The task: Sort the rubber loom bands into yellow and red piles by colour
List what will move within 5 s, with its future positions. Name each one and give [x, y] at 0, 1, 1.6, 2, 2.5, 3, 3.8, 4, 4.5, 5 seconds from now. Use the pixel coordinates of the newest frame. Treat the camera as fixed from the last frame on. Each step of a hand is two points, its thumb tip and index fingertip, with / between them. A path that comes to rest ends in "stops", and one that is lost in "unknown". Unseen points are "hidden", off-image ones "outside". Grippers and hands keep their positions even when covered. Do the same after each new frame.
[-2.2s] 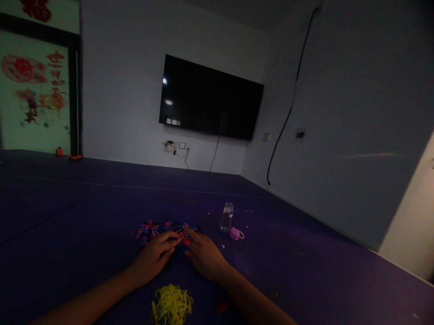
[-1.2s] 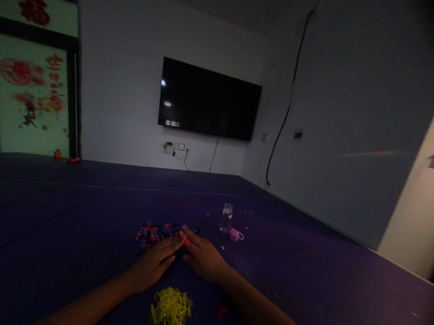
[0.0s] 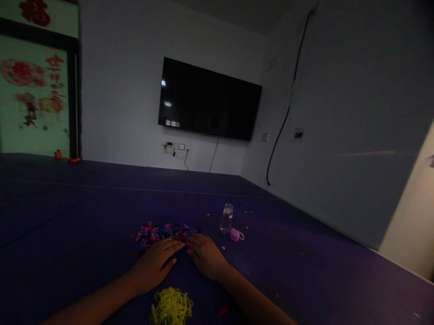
bunch of red loom bands: [190, 245] [188, 244] [187, 243] [187, 241] [188, 240] [200, 230] [189, 241] [186, 244] [187, 245] [188, 247]
left hand: [174, 260]/[186, 248] [173, 252]/[185, 236] [174, 250]/[186, 237] [175, 256]/[187, 238] [174, 261]/[186, 237] [174, 256]/[185, 247] [169, 248]/[172, 241] [172, 252]/[179, 242] [173, 250]/[174, 242] [173, 256]/[182, 245]
right hand: [189, 253]/[183, 249] [188, 253]/[180, 240] [187, 256]/[180, 242] [188, 257]/[179, 237] [188, 259]/[180, 233] [198, 241]/[193, 229] [188, 255]/[183, 243] [188, 255]/[181, 245] [187, 255]/[180, 247] [187, 254]/[183, 252]

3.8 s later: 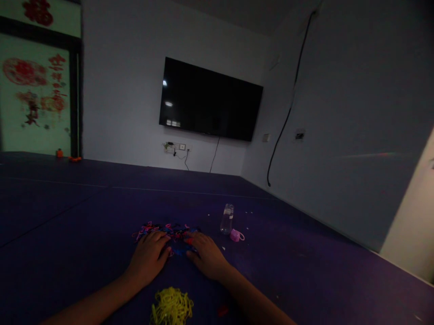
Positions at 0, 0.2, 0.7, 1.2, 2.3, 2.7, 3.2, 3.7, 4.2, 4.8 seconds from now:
left hand: [169, 248]/[172, 241] [172, 252]/[180, 242] [173, 250]/[174, 242] [174, 256]/[182, 245] [177, 248]/[184, 241] [176, 247]/[182, 242] [176, 246]/[183, 240] [177, 246]/[184, 245] [177, 248]/[183, 249] [168, 239]/[177, 239]
right hand: [188, 255]/[183, 243] [188, 255]/[181, 245] [188, 255]/[180, 246] [187, 254]/[184, 252] [184, 252]/[179, 242] [186, 248]/[180, 245] [184, 250]/[180, 246] [186, 247]/[183, 249] [185, 248]/[183, 249] [184, 254]/[177, 250]

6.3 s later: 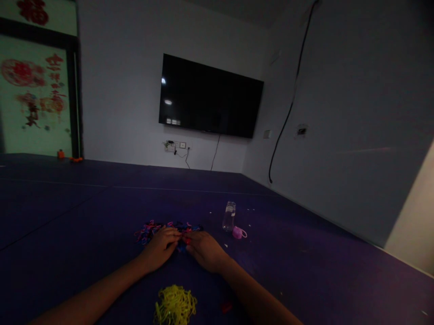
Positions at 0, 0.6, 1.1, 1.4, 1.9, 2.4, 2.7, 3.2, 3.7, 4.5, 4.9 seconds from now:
left hand: [176, 242]/[185, 242] [175, 239]/[186, 234] [174, 239]/[187, 237] [175, 238]/[189, 236] [175, 238]/[188, 234] [173, 237]/[184, 232] [175, 235]/[182, 234] [176, 237]/[184, 230] [180, 241]/[185, 230] [178, 245]/[185, 246] [177, 244]/[184, 246]
right hand: [187, 249]/[182, 246] [188, 248]/[181, 240] [188, 248]/[180, 237] [189, 247]/[181, 237] [187, 249]/[181, 243] [186, 249]/[179, 239] [185, 253]/[176, 239] [184, 255]/[176, 237] [183, 257]/[175, 241] [192, 245]/[185, 238] [194, 250]/[186, 247]

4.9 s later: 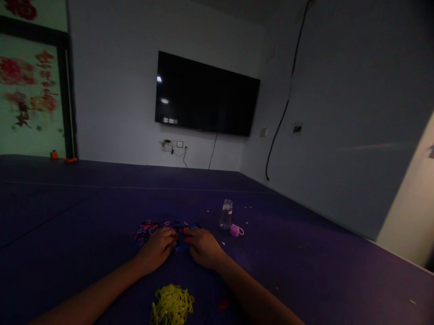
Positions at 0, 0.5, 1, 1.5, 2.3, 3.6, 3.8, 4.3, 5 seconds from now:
bunch of red loom bands: [186, 237] [187, 241] [187, 242] [186, 240] [183, 240] [180, 235] [180, 236] [178, 240] [178, 239]
left hand: [174, 243]/[181, 245] [171, 246]/[185, 242] [171, 242]/[181, 245] [174, 241]/[180, 241] [175, 239]/[180, 239] [176, 238]/[178, 244] [175, 236]/[177, 237] [176, 237]/[176, 239] [172, 235]/[177, 229]
right hand: [192, 248]/[184, 246] [191, 251]/[182, 250] [191, 251]/[184, 251] [191, 249]/[181, 247] [188, 249]/[178, 245] [186, 249]/[175, 235] [185, 250]/[173, 235] [183, 251]/[172, 242] [184, 251]/[172, 238]

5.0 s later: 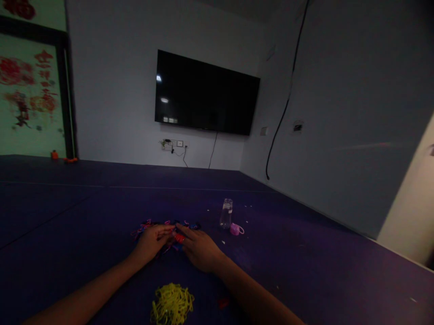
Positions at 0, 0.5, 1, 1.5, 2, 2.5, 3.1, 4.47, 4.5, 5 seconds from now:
left hand: [173, 234]/[178, 228] [174, 238]/[181, 232] [173, 238]/[181, 231] [176, 241]/[182, 236] [178, 241]/[186, 233] [175, 242]/[185, 233] [171, 242]/[184, 230] [172, 232]/[182, 225] [172, 232]/[182, 225] [173, 234]/[181, 221]

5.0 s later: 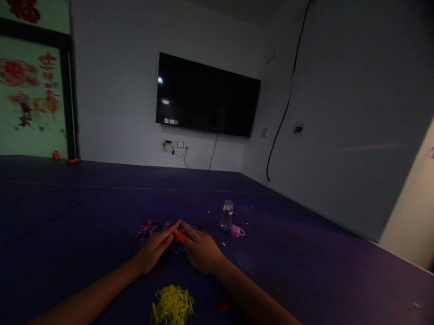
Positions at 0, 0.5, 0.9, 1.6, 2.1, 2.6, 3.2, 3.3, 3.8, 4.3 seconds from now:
bunch of red loom bands: [180, 237] [183, 233] [183, 232] [180, 237] [180, 239] [179, 241] [183, 241] [185, 241] [195, 239] [221, 289]
left hand: [173, 235]/[181, 222] [175, 238]/[182, 223] [173, 234]/[181, 224] [173, 230]/[177, 232] [177, 235]/[178, 240] [178, 242]/[177, 244] [176, 233]/[179, 235] [176, 234]/[179, 237] [181, 244]/[185, 244] [182, 248]/[187, 246]
right hand: [186, 249]/[174, 234] [187, 251]/[177, 231] [187, 250]/[177, 230] [187, 250]/[175, 236] [186, 252]/[174, 237] [185, 254]/[174, 243] [185, 252]/[181, 246] [185, 252]/[182, 247] [191, 245]/[191, 246] [225, 275]/[214, 270]

